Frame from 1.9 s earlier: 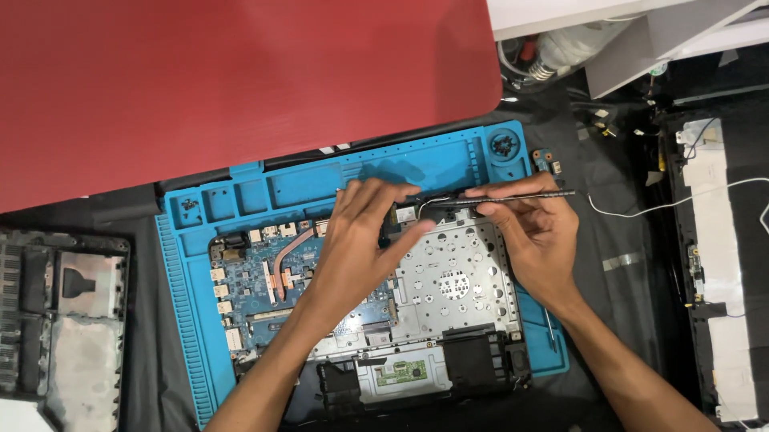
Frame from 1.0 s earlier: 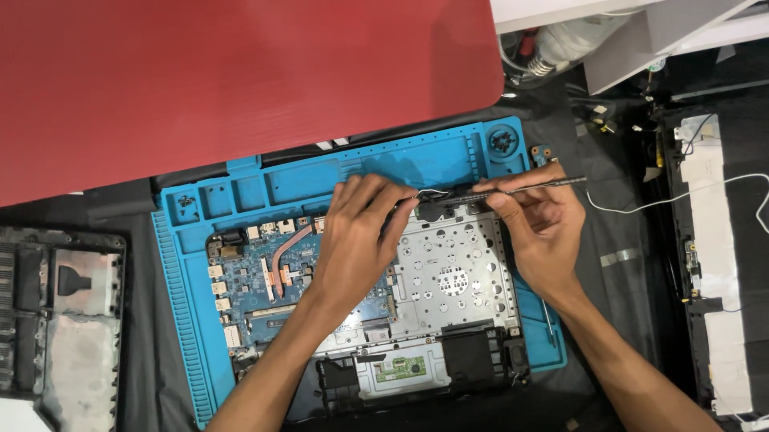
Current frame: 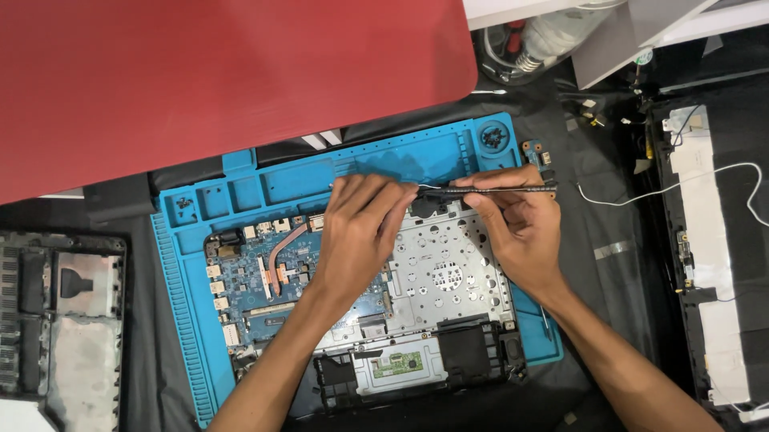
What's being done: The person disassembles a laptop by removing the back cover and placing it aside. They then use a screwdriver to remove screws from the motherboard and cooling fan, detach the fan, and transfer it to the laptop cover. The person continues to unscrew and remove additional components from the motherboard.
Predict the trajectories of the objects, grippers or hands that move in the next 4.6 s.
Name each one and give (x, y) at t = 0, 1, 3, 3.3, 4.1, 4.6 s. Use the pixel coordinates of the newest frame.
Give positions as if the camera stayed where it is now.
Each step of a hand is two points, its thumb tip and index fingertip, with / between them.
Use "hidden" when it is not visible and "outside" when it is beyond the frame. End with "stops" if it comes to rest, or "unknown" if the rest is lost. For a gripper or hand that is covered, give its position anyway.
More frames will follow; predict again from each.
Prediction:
black metal tweezers: (490, 190) (506, 184) (585, 330) (585, 330) (453, 303) (437, 308)
left hand: (411, 200)/(411, 191) (411, 216)/(423, 202) (342, 288)/(351, 267) (352, 357)/(353, 336) (361, 352)/(350, 327) (362, 350)/(352, 325)
right hand: (474, 198)/(486, 184) (490, 184)/(503, 176) unknown

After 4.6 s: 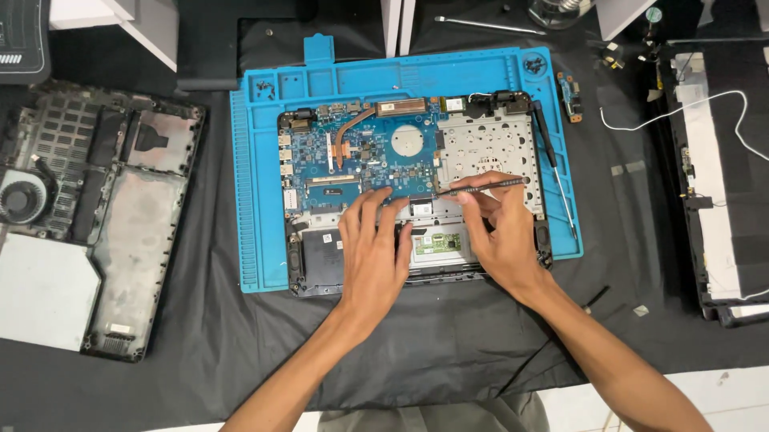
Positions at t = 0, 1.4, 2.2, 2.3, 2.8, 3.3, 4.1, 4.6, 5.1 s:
black metal tweezers: (483, 187) (477, 190) (485, 207) (472, 211) (467, 203) (457, 202) (466, 45) stops
left hand: (407, 228)/(402, 200) (405, 229)/(401, 204) (407, 229)/(402, 200) (408, 229)/(403, 200) (408, 229)/(404, 202) (406, 236)/(417, 201) (416, 244)/(422, 216) (415, 247)/(422, 219) (404, 241)/(411, 218)
right hand: (463, 199)/(474, 186) (464, 200)/(471, 185) (490, 223)/(490, 197) (491, 230)/(481, 205) (495, 222)/(475, 199) (485, 221)/(459, 197) (477, 45)/(468, 36) (542, 111)/(545, 90) (559, 151)/(561, 120)

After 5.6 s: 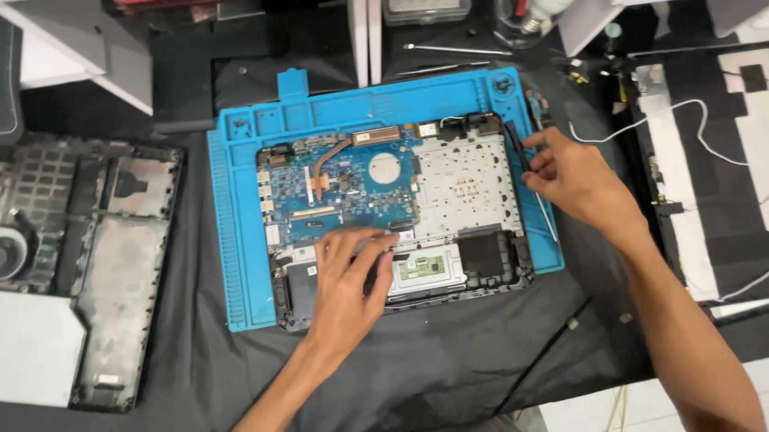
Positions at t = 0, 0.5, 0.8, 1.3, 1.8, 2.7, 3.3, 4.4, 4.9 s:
black screwdriver with blue cap: (527, 172) (487, 132) (289, 134) (242, 156) (251, 153) (235, 157) (215, 156) (224, 128) (247, 61)
left hand: (389, 258)/(392, 239) (361, 192)/(364, 171) (278, 141)/(285, 121) (268, 185)/(282, 155) (265, 191)/(285, 162) (311, 184)/(313, 127) (290, 178)/(281, 169) (287, 214)/(281, 164) (232, 106)/(226, 105)
right hand: (530, 178)/(534, 144) (482, 153)/(499, 110) (341, 140)/(365, 81) (300, 163)/(302, 109) (304, 166)/(306, 109) (290, 167)/(306, 132) (273, 163)/(277, 129) (302, 121)/(319, 70) (352, 50)/(406, 14)

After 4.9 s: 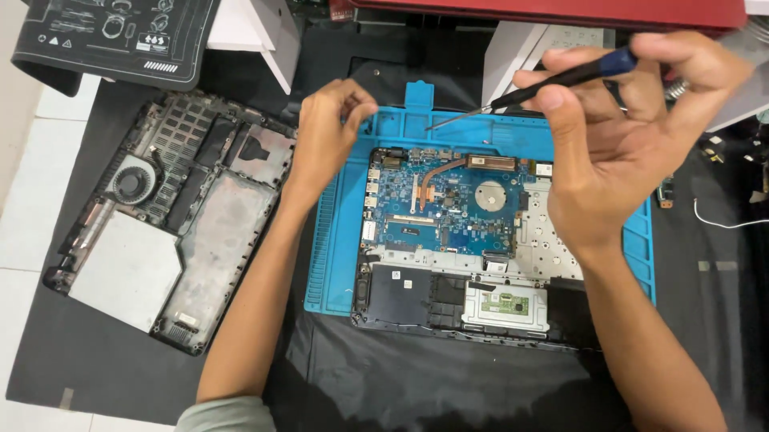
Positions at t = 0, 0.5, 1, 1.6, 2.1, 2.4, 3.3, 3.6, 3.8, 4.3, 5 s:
black screwdriver with blue cap: (523, 95) (507, 114) (468, 138) (473, 139) (472, 158) (475, 146) (467, 152) (463, 136) (465, 155) (500, 132) (570, 148)
left hand: (379, 111)/(373, 108) (361, 125)/(378, 113) (423, 144)/(438, 133) (444, 167)/(457, 162) (469, 178)/(489, 152) (484, 190)/(471, 159) (468, 186)/(472, 156) (475, 190)/(463, 161) (475, 186)/(450, 164) (442, 200)/(441, 182) (385, 129)/(388, 122)
right hand: (550, 89)/(638, 69) (515, 108)/(576, 70) (472, 136)/(505, 98) (471, 142)/(510, 106) (483, 160)/(500, 140) (475, 163)/(501, 138) (476, 162)/(493, 136) (474, 157)/(494, 133) (465, 167)/(487, 140) (524, 121)/(563, 93) (597, 136)/(655, 116)

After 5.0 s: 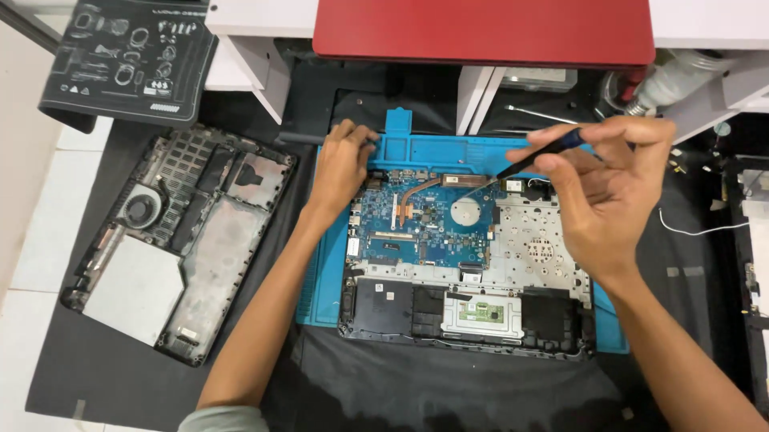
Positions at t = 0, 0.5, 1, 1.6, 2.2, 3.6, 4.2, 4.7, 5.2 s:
black screwdriver with blue cap: (524, 163) (426, 156) (411, 156) (394, 165) (397, 151) (398, 155) (413, 153) (450, 153) (653, 198)
left hand: (369, 151)/(372, 144) (374, 200)/(376, 177) (383, 210)/(389, 193) (385, 211)/(391, 194) (385, 212)/(390, 196) (386, 213)/(392, 195) (378, 204)/(382, 188) (392, 207)/(388, 198) (379, 147)/(365, 147)
right hand: (547, 152)/(592, 133) (446, 142)/(471, 124) (429, 141)/(448, 119) (398, 152)/(413, 135) (398, 147)/(413, 118) (395, 154)/(413, 129) (425, 140)/(448, 116) (483, 134)/(518, 109) (664, 152)/(711, 117)

